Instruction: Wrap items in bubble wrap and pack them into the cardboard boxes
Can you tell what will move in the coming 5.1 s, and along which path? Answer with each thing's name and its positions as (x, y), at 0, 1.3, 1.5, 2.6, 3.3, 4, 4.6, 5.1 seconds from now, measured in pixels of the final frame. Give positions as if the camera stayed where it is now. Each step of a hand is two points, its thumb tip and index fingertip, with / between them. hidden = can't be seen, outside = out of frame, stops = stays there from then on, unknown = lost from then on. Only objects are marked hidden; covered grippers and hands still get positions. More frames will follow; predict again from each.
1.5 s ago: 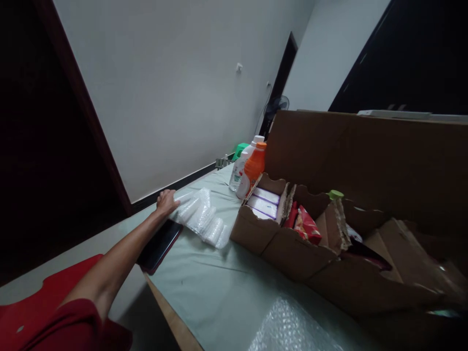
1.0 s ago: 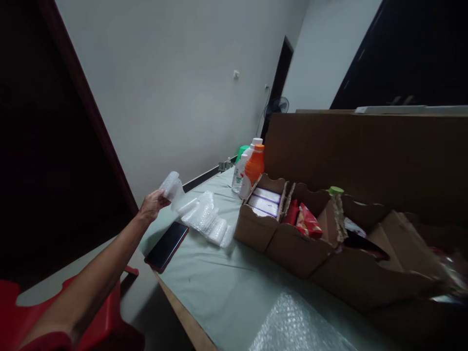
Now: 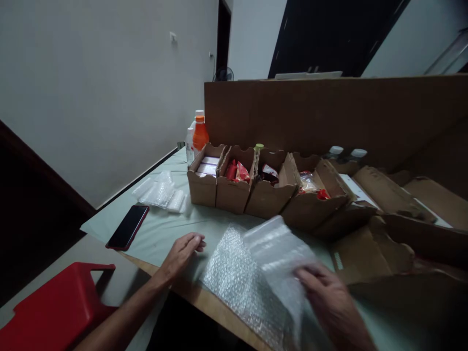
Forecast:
narrow bubble wrap sheet: (279, 257) (290, 284) (292, 289) (275, 280) (270, 282) (271, 281) (282, 305) (267, 296)
wide bubble wrap sheet: (241, 281) (162, 196) (163, 205) stops
left hand: (204, 239)/(207, 243) (144, 190)/(142, 188) (161, 197)/(154, 183) (251, 280)/(256, 253) (231, 296)/(241, 281) (237, 300)/(239, 281) (226, 271)/(231, 261) (256, 317)/(260, 275)

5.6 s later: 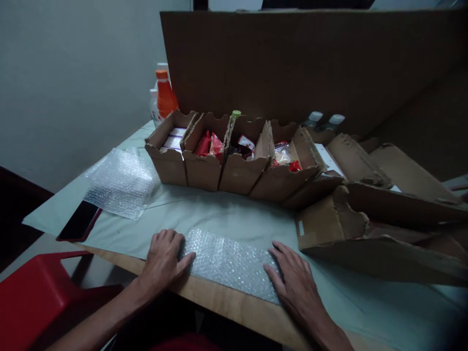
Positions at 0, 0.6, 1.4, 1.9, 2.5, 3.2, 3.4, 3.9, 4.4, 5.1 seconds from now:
narrow bubble wrap sheet: (230, 262) (231, 278) (229, 257) (229, 251) (229, 253) (227, 254) (226, 252) (226, 257) (220, 268) (268, 324)
left hand: (190, 249)/(185, 243) (214, 217)/(223, 204) (214, 284)/(221, 265) (217, 276)/(223, 257) (214, 278)/(221, 269) (213, 270)/(220, 263) (217, 283)/(223, 268) (214, 260)/(216, 247) (226, 281)/(229, 270) (269, 336)/(275, 324)
right hand: (270, 263)/(267, 254) (250, 311)/(242, 280) (261, 303)/(242, 293) (245, 302)/(231, 287) (249, 292)/(242, 280) (244, 288)/(236, 274) (242, 278)/(231, 270) (235, 275)/(227, 265) (235, 286)/(230, 278) outside/(259, 285)

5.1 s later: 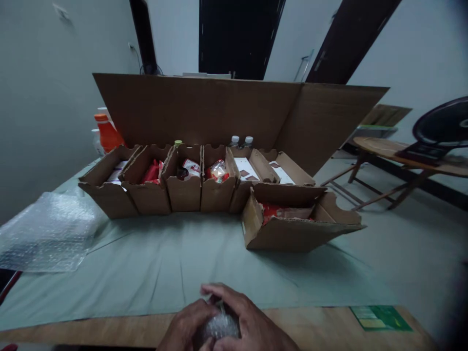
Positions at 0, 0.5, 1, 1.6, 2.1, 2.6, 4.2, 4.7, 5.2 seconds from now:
narrow bubble wrap sheet: (218, 327) (259, 310) (348, 212) (270, 225) (242, 245) (212, 268) stops
cardboard box with red and pink snack packets: (291, 222) (291, 222) (299, 233) (296, 228) (292, 226) (235, 259) (186, 253) (322, 281) (356, 273)
left hand: (215, 337)/(221, 322) (257, 251)/(264, 221) (266, 240)/(281, 241) (270, 232)/(278, 233) (263, 240)/(246, 206) unknown
right hand: (215, 350)/(202, 289) (277, 311)/(274, 308) (352, 216)/(346, 215) (272, 224)/(275, 230) (333, 237)/(333, 228) (267, 271)/(269, 268) (229, 233)/(225, 218) unknown

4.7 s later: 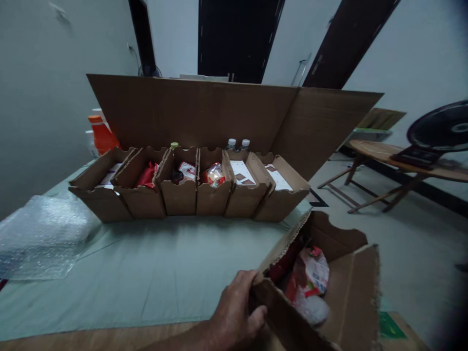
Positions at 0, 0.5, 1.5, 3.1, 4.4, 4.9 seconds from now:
wide bubble wrap sheet: (45, 237) (45, 237) (45, 237) (45, 237) (45, 237) (60, 225)
cardboard box with red and pink snack packets: (316, 288) (348, 280) hidden (295, 191) stops
cardboard box with white carton: (280, 187) (280, 187) (280, 187) (273, 256) (215, 204) (215, 204)
left hand: (258, 310)/(261, 277) (292, 311)/(292, 270) (269, 307)/(284, 296) (220, 268)/(216, 239) (64, 257)/(75, 243) outside

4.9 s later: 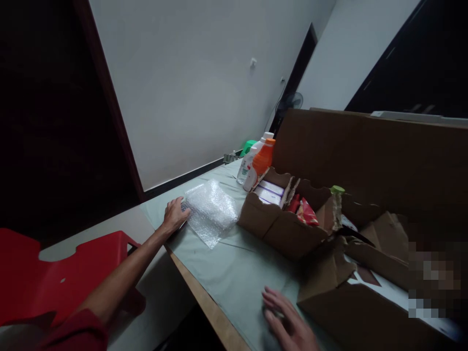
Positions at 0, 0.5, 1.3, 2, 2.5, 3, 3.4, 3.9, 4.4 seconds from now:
wide bubble wrap sheet: (211, 212) (210, 214) (255, 284) (269, 350) (269, 340) outside (262, 350) outside (270, 344)
left hand: (188, 210)/(185, 198) (184, 206)/(185, 198) (217, 275)/(226, 269) (228, 328)/(221, 344) (234, 302)/(230, 308) (236, 296)/(237, 297) (262, 285)/(268, 277) outside outside
right hand: (267, 311)/(260, 297) (227, 239)/(224, 237) outside/(307, 319) outside outside outside outside outside outside

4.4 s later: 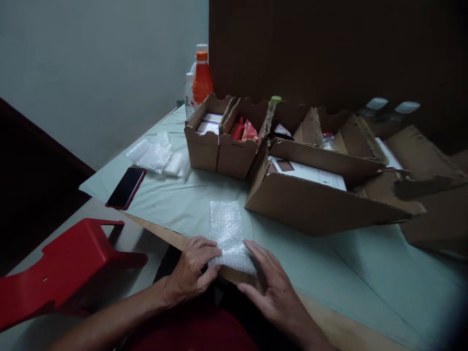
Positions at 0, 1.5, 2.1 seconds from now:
wide bubble wrap sheet: (229, 237) (228, 236) (225, 228)
left hand: (216, 263)/(225, 256) (216, 244)/(220, 237) (213, 233)/(212, 221)
right hand: (247, 280)/(245, 245) (237, 243)/(228, 237) (233, 240)/(224, 232)

